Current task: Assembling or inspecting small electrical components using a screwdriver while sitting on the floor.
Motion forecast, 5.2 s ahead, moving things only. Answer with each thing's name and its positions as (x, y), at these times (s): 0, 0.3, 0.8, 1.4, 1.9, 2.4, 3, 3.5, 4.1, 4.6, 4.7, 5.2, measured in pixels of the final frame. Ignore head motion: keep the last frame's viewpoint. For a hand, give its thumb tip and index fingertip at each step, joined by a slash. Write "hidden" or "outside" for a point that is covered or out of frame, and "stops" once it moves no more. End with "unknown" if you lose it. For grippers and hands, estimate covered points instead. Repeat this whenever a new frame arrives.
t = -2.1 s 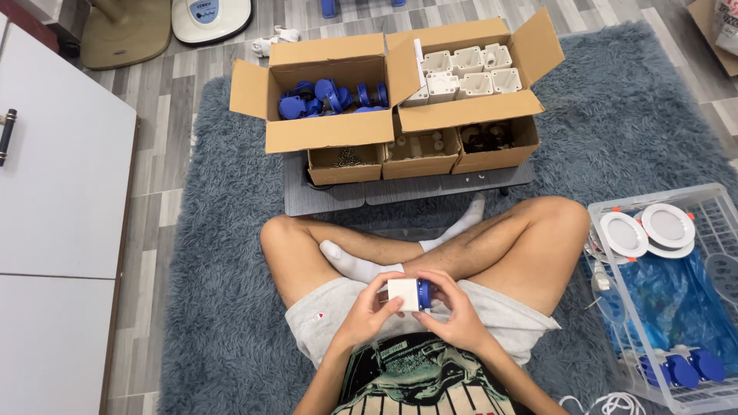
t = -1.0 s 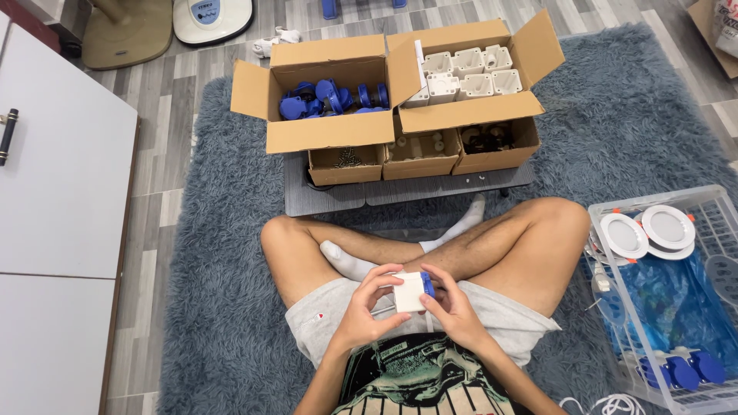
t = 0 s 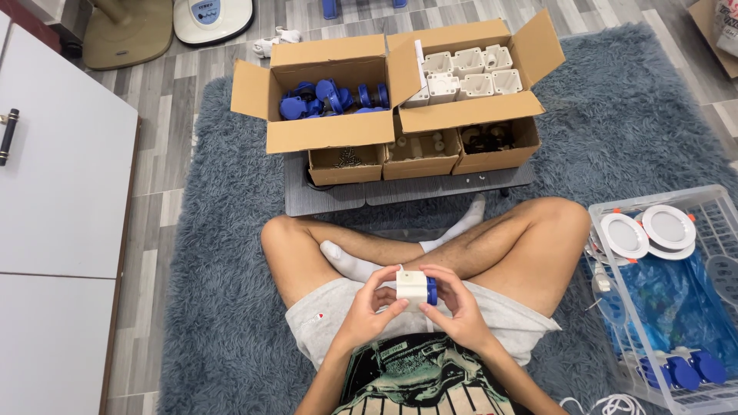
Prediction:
left hand: (404, 307)/(400, 268) (408, 316)/(404, 279) (402, 302)/(402, 271) (411, 322)/(408, 277) (409, 312)/(409, 277) (404, 305)/(400, 270) (406, 316)/(400, 274) (405, 307)/(403, 270) (411, 318)/(409, 285) (410, 322)/(404, 277) (410, 322)/(404, 273) (403, 303)/(410, 280)
right hand: (423, 310)/(423, 272) (434, 289)/(424, 265) (421, 320)/(418, 275) (428, 302)/(419, 277) (423, 316)/(417, 279) (423, 308)/(423, 269) (427, 303)/(422, 267) (423, 315)/(417, 282) (425, 303)/(416, 270) (421, 308)/(417, 273) (421, 311)/(418, 274) (422, 321)/(416, 291)

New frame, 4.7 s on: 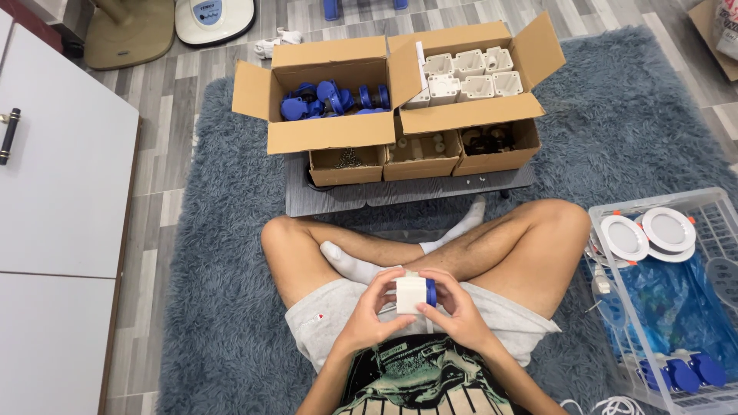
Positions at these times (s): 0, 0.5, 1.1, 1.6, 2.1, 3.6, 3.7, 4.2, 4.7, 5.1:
assembled white socket with blue cap: (415, 294) (416, 297) (416, 291) (416, 295) (495, 280) hidden hidden hidden hidden (719, 341)
left hand: (411, 323)/(405, 274) (404, 303)/(411, 280) (409, 318)/(406, 276) (405, 310)/(406, 278) (427, 323)/(430, 284) (416, 305)/(417, 288) (416, 304)/(418, 288) (420, 303)/(422, 287) (394, 249)/(401, 231) (360, 105)/(350, 84)
right hand: (421, 312)/(419, 274) (423, 321)/(417, 291) (425, 306)/(421, 273) (424, 315)/(416, 276) (500, 299)/(501, 263) unknown

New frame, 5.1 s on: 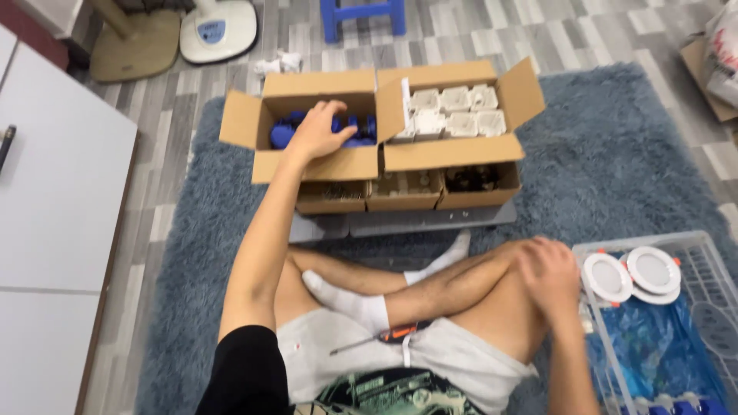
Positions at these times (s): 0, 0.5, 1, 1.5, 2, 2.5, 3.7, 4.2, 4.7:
blue socket cap with black terminal block: (353, 126) (357, 128) (348, 114) (329, 164) (354, 257) (372, 255) (380, 230) stops
left hand: (353, 134)/(343, 112) (361, 139)/(359, 126) (360, 124)/(355, 109) (315, 156)/(336, 142) (346, 255)/(355, 241) (385, 276)/(383, 241) (392, 242)/(382, 218) stops
right hand: (523, 258)/(530, 246) (513, 247)/(521, 241) (514, 244)/(521, 239) (503, 211)/(504, 204) (461, 183)/(466, 194) (458, 179)/(469, 186) (452, 180)/(466, 199) (450, 186)/(466, 199) (459, 186)/(461, 186)

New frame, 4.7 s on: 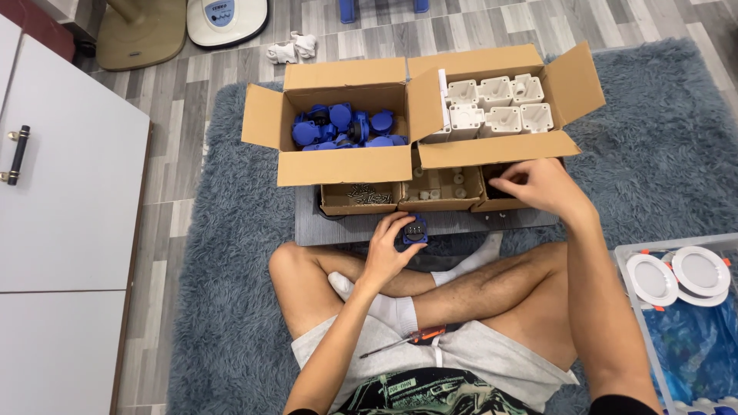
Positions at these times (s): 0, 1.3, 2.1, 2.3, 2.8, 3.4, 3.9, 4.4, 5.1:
black rubber gasket: hidden (468, 236) (521, 279) (512, 275) (506, 278) (447, 272) (422, 270) stops
black rubber gasket: hidden (463, 224) (514, 187) (507, 186) hidden hidden hidden hidden hidden
left hand: (424, 245)/(414, 219) (465, 251)/(467, 228) (502, 190)/(507, 188) (501, 181)/(502, 179) (497, 209)/(495, 203) (438, 274)/(439, 271) (415, 273)/(415, 272) (406, 267)/(407, 265) (405, 266)/(407, 268)
right hand: (500, 187)/(501, 186) (478, 241)/(479, 228) (537, 277)/(541, 263) (528, 275)/(531, 261) (519, 276)/(521, 260) (454, 273)/(454, 262) (433, 298)/(424, 289) (433, 385)/(416, 389) (427, 271)/(424, 264)

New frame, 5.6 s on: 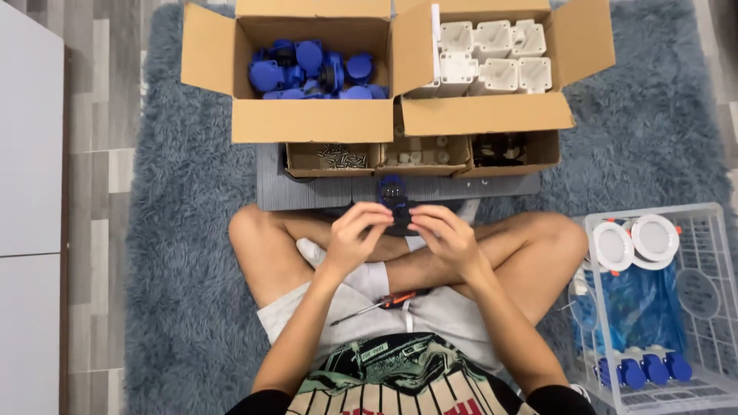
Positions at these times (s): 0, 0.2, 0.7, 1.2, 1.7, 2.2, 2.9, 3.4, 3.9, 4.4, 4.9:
blue socket cap with black terminal block: (391, 190) (391, 190) (391, 190) (393, 192) (391, 193) (390, 191) (391, 191) (398, 205) (405, 228) (405, 241) (395, 254)
black rubber gasket: (401, 217) (400, 202) (394, 191) (393, 194) (392, 195) (391, 193) (391, 192) (399, 207) (405, 233) (405, 245) (397, 259)
left hand: (388, 219)/(392, 222) (387, 205)/(391, 207) (383, 195)/(387, 196) (384, 199)/(388, 201) (383, 203)/(384, 206) (390, 210)/(381, 193) (396, 207)/(380, 181) (402, 220)/(388, 194) (405, 245)/(398, 223) (401, 253)/(396, 235) (383, 253)/(387, 225)
right hand: (413, 222)/(414, 218) (411, 207)/(411, 204) (408, 195)/(407, 193) (403, 197)/(403, 195) (404, 199)/(404, 199) (403, 201)/(402, 200) (403, 203)/(403, 201) (415, 196)/(411, 193) (415, 220)/(415, 217) (416, 232)/(416, 230) (406, 243)/(408, 238)

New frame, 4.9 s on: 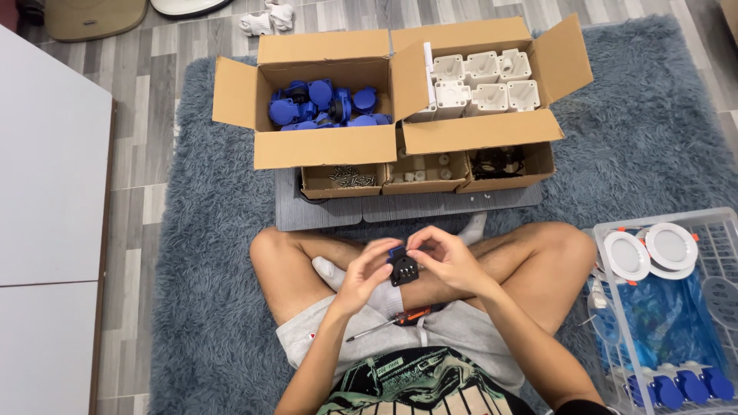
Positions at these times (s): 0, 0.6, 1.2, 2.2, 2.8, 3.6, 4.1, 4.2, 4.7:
blue socket cap with black terminal block: (402, 266) (376, 274) (367, 275) (387, 267) (409, 277) (358, 275) (349, 280) (351, 281) (360, 281)
black rubber gasket: (404, 270) (379, 276) (369, 276) hidden hidden hidden hidden hidden hidden
white plastic socket housing: (424, 112) (425, 107) (425, 103) (417, 267) (420, 271) (366, 263) (365, 270) (367, 271) (373, 272)
left hand: (391, 264)/(393, 238) (362, 277)/(369, 248) (355, 282)/(361, 255) (399, 287)/(384, 248) (415, 298)/(410, 262) (364, 270)/(360, 238) (355, 277)/(357, 256) (358, 279)/(358, 258) (369, 280)/(366, 259)
right hand: (412, 253)/(413, 249) (435, 115)/(438, 96) (422, 117)/(427, 77) (417, 289)/(408, 253) (419, 292)/(408, 257) (376, 284)/(364, 244) (405, 170)/(412, 161) stops

